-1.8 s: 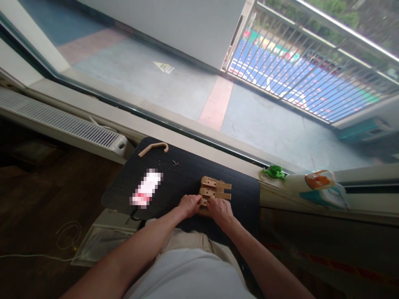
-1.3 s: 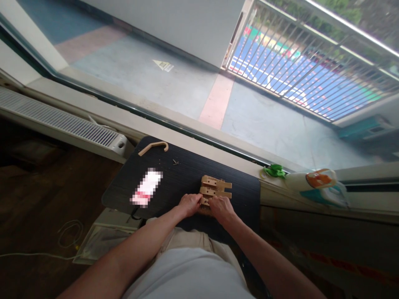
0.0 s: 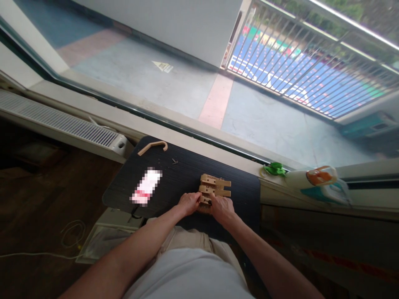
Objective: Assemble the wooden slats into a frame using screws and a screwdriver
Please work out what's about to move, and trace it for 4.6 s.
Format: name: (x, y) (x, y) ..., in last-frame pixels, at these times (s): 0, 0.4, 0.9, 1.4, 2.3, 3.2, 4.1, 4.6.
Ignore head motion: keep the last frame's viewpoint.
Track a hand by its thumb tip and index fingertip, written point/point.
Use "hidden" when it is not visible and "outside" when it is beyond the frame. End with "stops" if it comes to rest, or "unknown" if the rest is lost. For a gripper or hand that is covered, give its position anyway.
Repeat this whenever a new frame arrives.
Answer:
right hand: (213, 203)/(211, 200) (216, 204)/(215, 206) (215, 202)/(212, 203) (211, 202)/(214, 207) (212, 203)/(214, 209) (211, 202)/(213, 202) (212, 203)/(212, 205) (210, 202)/(211, 206)

